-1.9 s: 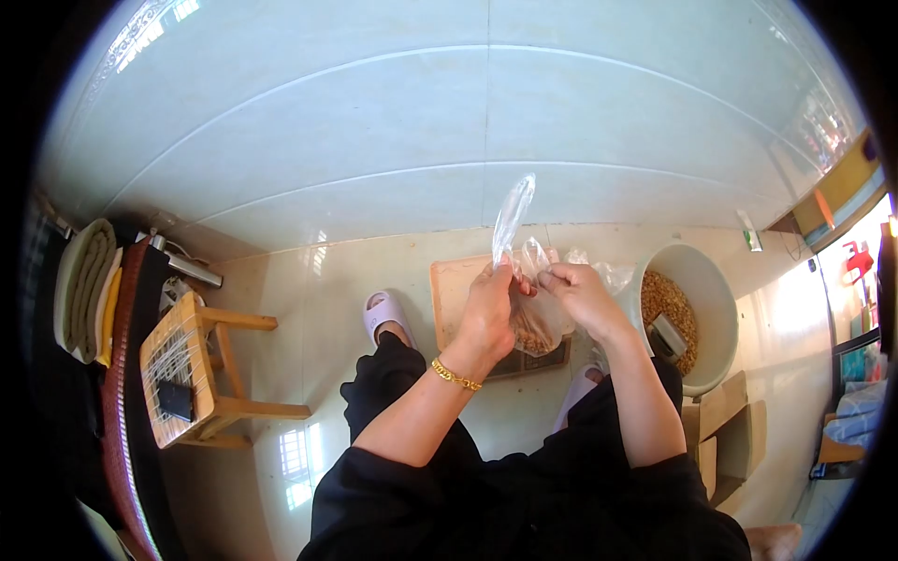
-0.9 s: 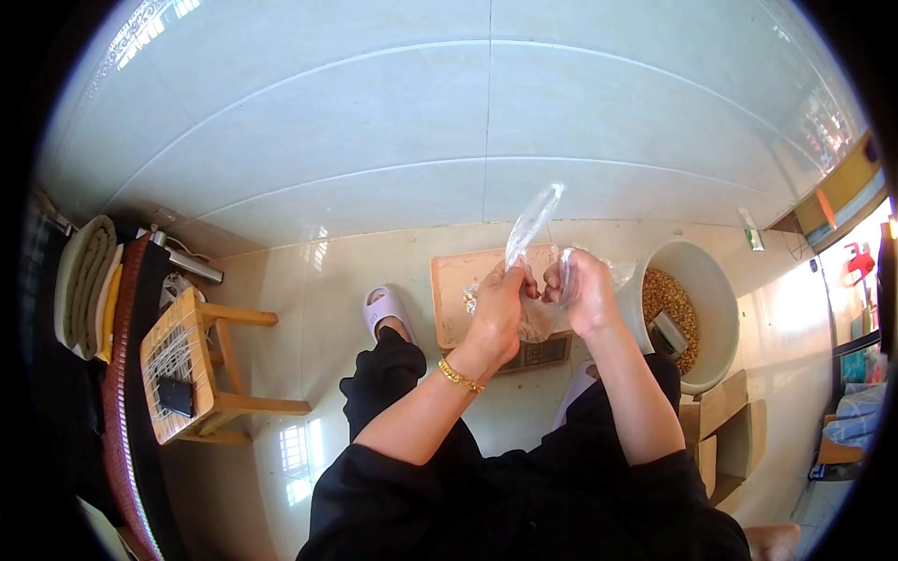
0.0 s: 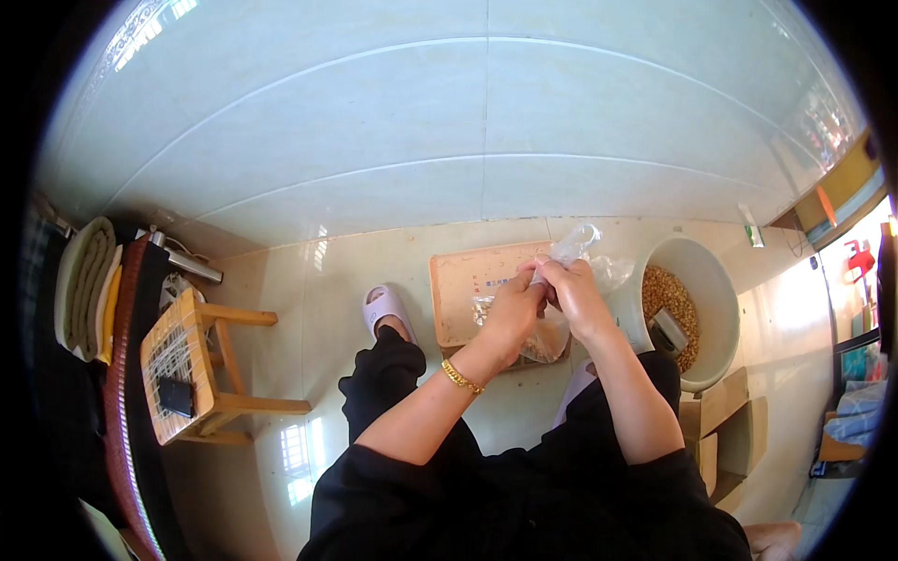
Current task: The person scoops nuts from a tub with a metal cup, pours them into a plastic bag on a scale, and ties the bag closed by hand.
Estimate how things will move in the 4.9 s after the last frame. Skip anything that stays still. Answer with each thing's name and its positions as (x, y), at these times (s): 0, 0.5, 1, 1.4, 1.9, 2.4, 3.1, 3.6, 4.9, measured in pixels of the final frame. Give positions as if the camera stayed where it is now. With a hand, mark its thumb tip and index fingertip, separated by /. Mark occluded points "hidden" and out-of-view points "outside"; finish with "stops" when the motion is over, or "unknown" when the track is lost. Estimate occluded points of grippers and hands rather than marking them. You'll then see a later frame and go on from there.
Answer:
clear plastic bag of nuts: (546, 330) (538, 318) (540, 324) (537, 328) (535, 328) (539, 327) (533, 327) (533, 328) (523, 319)
left hand: (543, 282)/(555, 283) (530, 270)/(546, 264) (531, 275)/(545, 267) (538, 280)/(553, 269) (535, 281)/(545, 269) (537, 280)/(541, 272) (534, 283)/(535, 275) (532, 285)/(532, 281) (516, 271)/(518, 276)
right hand: (540, 258)/(526, 275) (545, 247)/(526, 267) (548, 247)/(529, 269) (547, 248)/(527, 273) (551, 247)/(530, 270) (552, 248)/(537, 270) (548, 250)/(532, 271) (530, 264)/(523, 283) (523, 250)/(520, 263)

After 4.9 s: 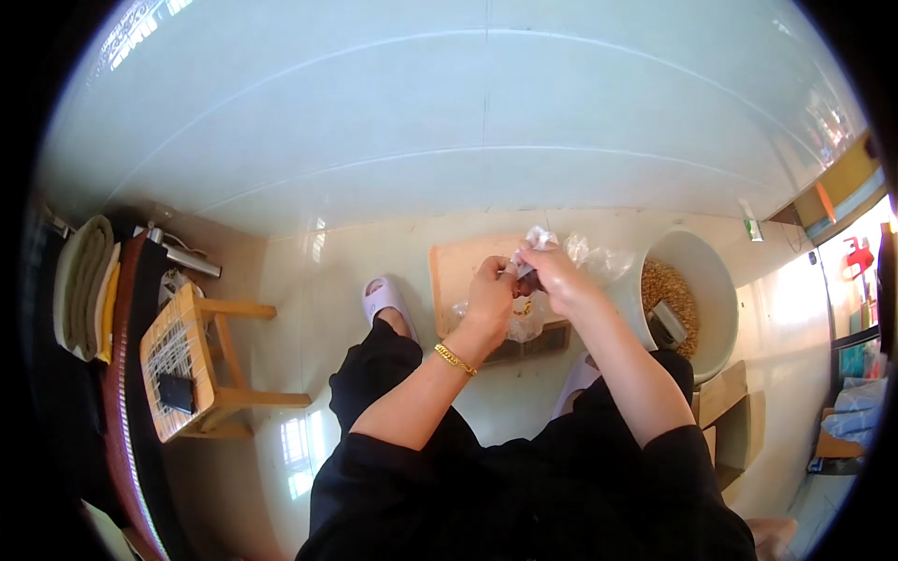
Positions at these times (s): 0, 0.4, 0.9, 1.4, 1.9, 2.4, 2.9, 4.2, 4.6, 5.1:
clear plastic bag of nuts: (523, 311) (515, 293) (513, 298) (519, 298) (509, 291) stops
left hand: (516, 263)/(518, 268) (514, 269)/(511, 268) (507, 273)/(503, 274) (512, 287)/(505, 283) (506, 293)/(508, 301) (485, 280)/(491, 287) (503, 279)/(506, 282) (478, 260)/(484, 267) (475, 265)/(479, 273) (498, 281)/(497, 278)
right hand: (523, 242)/(520, 255) (516, 250)/(514, 266) (521, 266)/(516, 279) (527, 266)/(527, 267) (516, 266)/(514, 269) (500, 287)/(503, 280) (512, 292)/(514, 279) (525, 264)/(515, 270) (516, 289)/(512, 272) (505, 276)/(504, 276)

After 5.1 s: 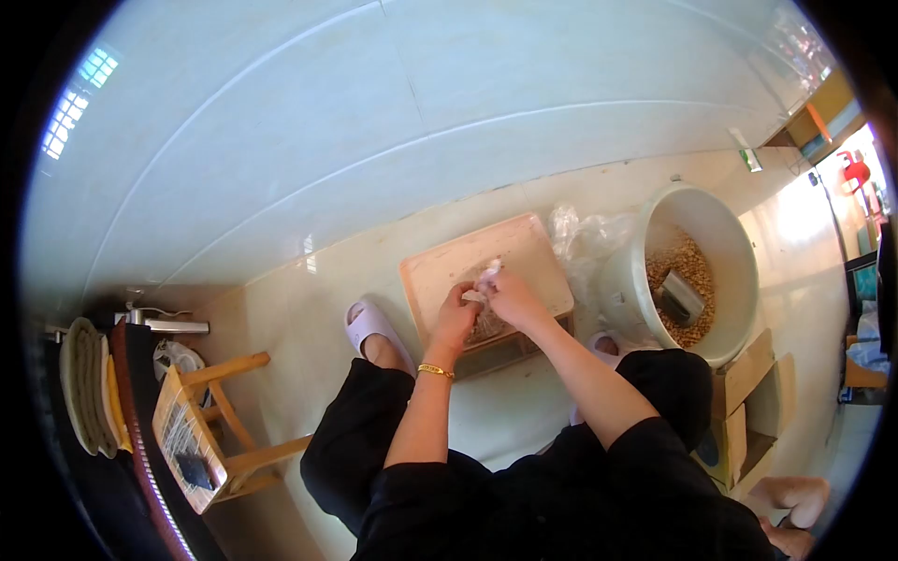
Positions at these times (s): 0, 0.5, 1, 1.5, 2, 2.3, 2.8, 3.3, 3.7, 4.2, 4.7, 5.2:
clear plastic bag of nuts: (484, 304) (482, 303) (478, 304) (476, 305) (484, 301) (481, 303) (486, 296) (479, 300) (481, 302) (483, 303) (495, 289) (683, 289)
left hand: (476, 294)/(475, 287) (462, 292)/(462, 294) (455, 287)/(456, 280) (439, 295)/(446, 294) (468, 286)/(467, 291) (457, 302)/(454, 306) (484, 309)/(482, 302) (474, 302)/(476, 297) (473, 308)/(474, 298) (459, 311)/(457, 303) (474, 298)/(472, 276) (349, 429)/(329, 411)
right hand: (483, 286)/(482, 285) (495, 290)/(490, 291) (487, 291)/(483, 290) (489, 284)/(485, 288) (478, 298)/(480, 298) (480, 295)/(480, 305) (490, 306)/(490, 307) (488, 304)/(490, 292) (487, 302)/(489, 294) (507, 317)/(503, 304) (468, 311)/(461, 303) (737, 297)/(738, 269)

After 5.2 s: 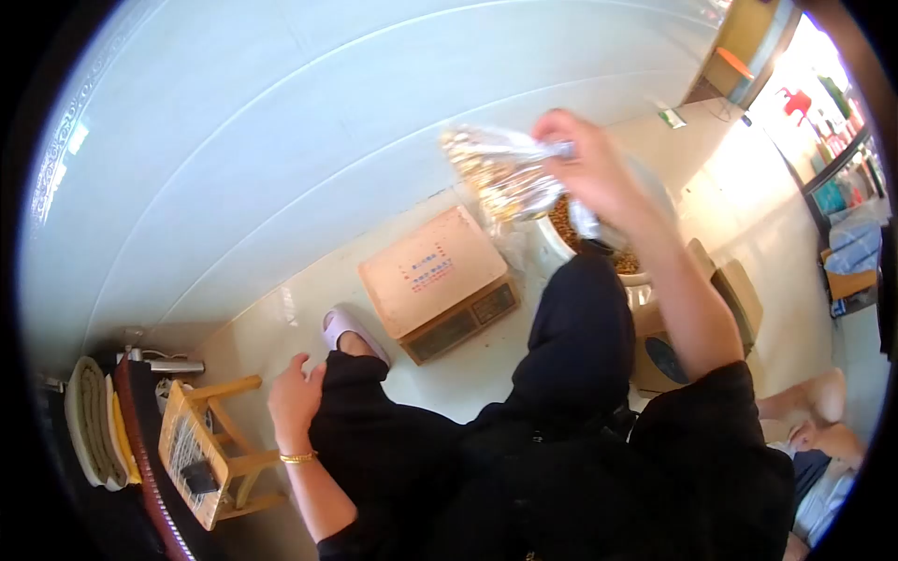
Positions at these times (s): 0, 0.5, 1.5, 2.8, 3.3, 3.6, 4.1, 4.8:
clear plastic bag of nuts: (502, 174) (728, 315) hidden hidden hidden hidden hidden hidden
left hand: (318, 368)/(303, 361) (360, 421)/(341, 403) (464, 422)/(456, 414) (460, 423)/(455, 411) (462, 420)/(455, 415) (461, 420)/(454, 415) (461, 421)/(456, 412) (442, 404)/(438, 386)
right hand: (552, 167)/(542, 147) (748, 295)/(742, 288) (677, 336)/(685, 340) (787, 514)/(751, 537) (782, 524)/(775, 527) (758, 555)/(752, 556) (783, 435)/(759, 457) (580, 356)/(582, 351)

